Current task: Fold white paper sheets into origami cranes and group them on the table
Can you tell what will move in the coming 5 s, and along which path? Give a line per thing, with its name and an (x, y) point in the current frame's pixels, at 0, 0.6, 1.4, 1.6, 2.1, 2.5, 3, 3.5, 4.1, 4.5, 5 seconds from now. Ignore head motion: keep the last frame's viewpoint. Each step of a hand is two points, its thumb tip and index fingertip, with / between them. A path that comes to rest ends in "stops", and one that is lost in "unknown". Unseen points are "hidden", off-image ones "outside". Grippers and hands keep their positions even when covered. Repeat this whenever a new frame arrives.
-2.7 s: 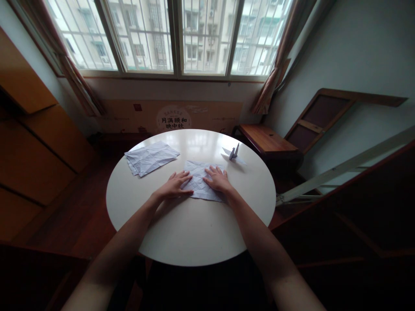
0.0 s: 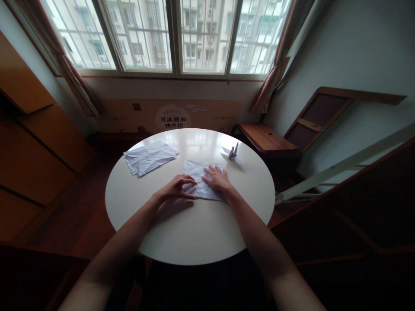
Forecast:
left hand: (195, 200)/(199, 185) (196, 195)/(197, 192) (196, 193)/(194, 193) (187, 181)/(188, 182) (191, 182)/(191, 173) (192, 188)/(191, 174) (191, 187)/(191, 175) (190, 184)/(191, 176) (189, 184)/(191, 176) (188, 183)/(188, 174) (181, 175)/(180, 173)
right hand: (203, 178)/(204, 169) (202, 178)/(204, 169) (203, 177)/(205, 169) (211, 171)/(213, 167) (209, 170)/(207, 167) (202, 177)/(203, 169) (207, 175)/(208, 168) stops

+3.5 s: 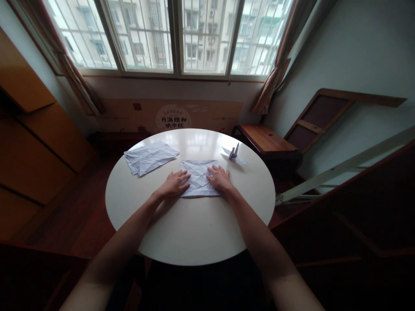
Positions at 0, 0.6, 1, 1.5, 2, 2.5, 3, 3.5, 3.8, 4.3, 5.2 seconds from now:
left hand: (190, 185)/(191, 176) (189, 185)/(191, 176) (188, 183)/(188, 175) (181, 175)/(180, 173) (182, 175)/(184, 172) (180, 175)/(182, 174) (179, 174)/(182, 172) (184, 178)/(186, 178) (183, 178)/(185, 177) stops

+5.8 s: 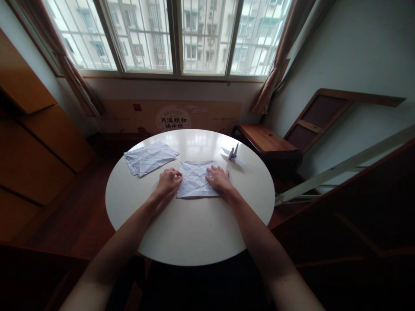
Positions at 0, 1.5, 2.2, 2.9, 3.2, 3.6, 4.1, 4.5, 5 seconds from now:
creased white paper sheet: (198, 179) (199, 177) (197, 174) (199, 178) (199, 177) (199, 177) (200, 176) (202, 172) (203, 168)
left hand: (181, 177)/(182, 177) (183, 175)/(185, 169) (180, 170)/(180, 166) (184, 178)/(186, 177) stops
right hand: (206, 177)/(207, 169) (213, 171)/(218, 165) (219, 169)/(222, 157) (215, 170)/(214, 164) (216, 168)/(215, 167) (215, 171)/(213, 167) (217, 167)/(217, 167) (219, 164)/(219, 167) (219, 170)/(217, 165)

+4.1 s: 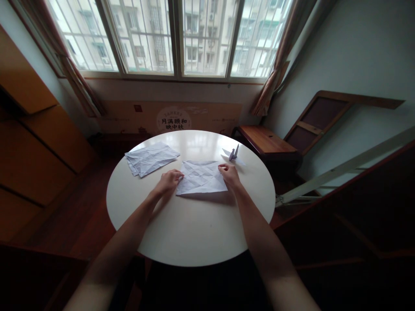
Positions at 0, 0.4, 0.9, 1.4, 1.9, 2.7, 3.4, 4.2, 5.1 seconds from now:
left hand: (180, 178)/(185, 177) (177, 179)/(185, 177) (181, 177)/(186, 176) (182, 175)/(181, 179) (182, 177)/(180, 176) (191, 193)/(195, 178) (188, 185)/(193, 183) (187, 182)/(190, 172) (185, 180)/(185, 170)
right hand: (217, 168)/(217, 168) (220, 166)/(220, 168) (220, 171)/(218, 166) (214, 173)/(219, 177) (214, 174)/(211, 167) (202, 180)/(201, 173) (203, 176)/(200, 176) (203, 179)/(202, 165) (203, 181)/(201, 178)

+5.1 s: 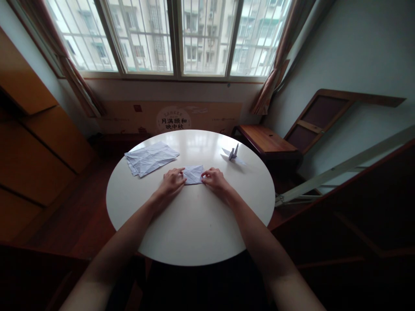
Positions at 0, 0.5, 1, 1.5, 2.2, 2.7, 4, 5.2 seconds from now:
creased white paper sheet: (193, 175) (193, 168) (186, 174) (191, 174) (189, 174) (191, 173) (198, 185) (192, 175)
left hand: (185, 179)/(185, 169) (185, 173)/(185, 169) (188, 183)/(192, 182) (187, 179)/(191, 169) (188, 183)/(191, 182) (187, 181)/(191, 180) (191, 186)/(194, 183) (188, 184)/(190, 178)
right hand: (202, 180)/(201, 177) (205, 171)/(208, 154) (203, 181)/(197, 180) (204, 177)/(201, 174) (209, 178)/(208, 177) (203, 181)/(202, 170) (201, 175)/(200, 176) (200, 190)/(199, 184)

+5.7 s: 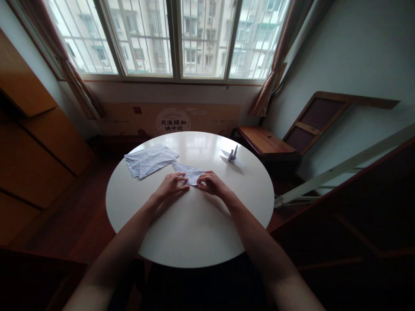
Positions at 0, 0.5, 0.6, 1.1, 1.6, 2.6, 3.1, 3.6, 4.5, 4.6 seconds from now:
creased white paper sheet: (191, 175) (193, 178) (193, 178) (193, 177) (197, 179) (194, 166) (197, 171) (194, 177) (195, 184) (195, 184)
left hand: (189, 187)/(188, 181) (186, 180)/(189, 174) (187, 182)/(190, 173) (187, 183)/(190, 183) (189, 186)/(194, 183) (186, 171)/(189, 176) (187, 175)/(187, 177) (184, 180)/(187, 173) (181, 186)/(193, 183) (180, 186)/(193, 184)
right hand: (199, 186)/(198, 188) (201, 177)/(198, 166) (202, 179)/(198, 169) (206, 180)/(205, 177) (201, 180)/(201, 176) (199, 176)/(200, 175) (194, 188)/(195, 179) (204, 176)/(201, 167) (205, 178)/(197, 176) (208, 179)/(198, 176)

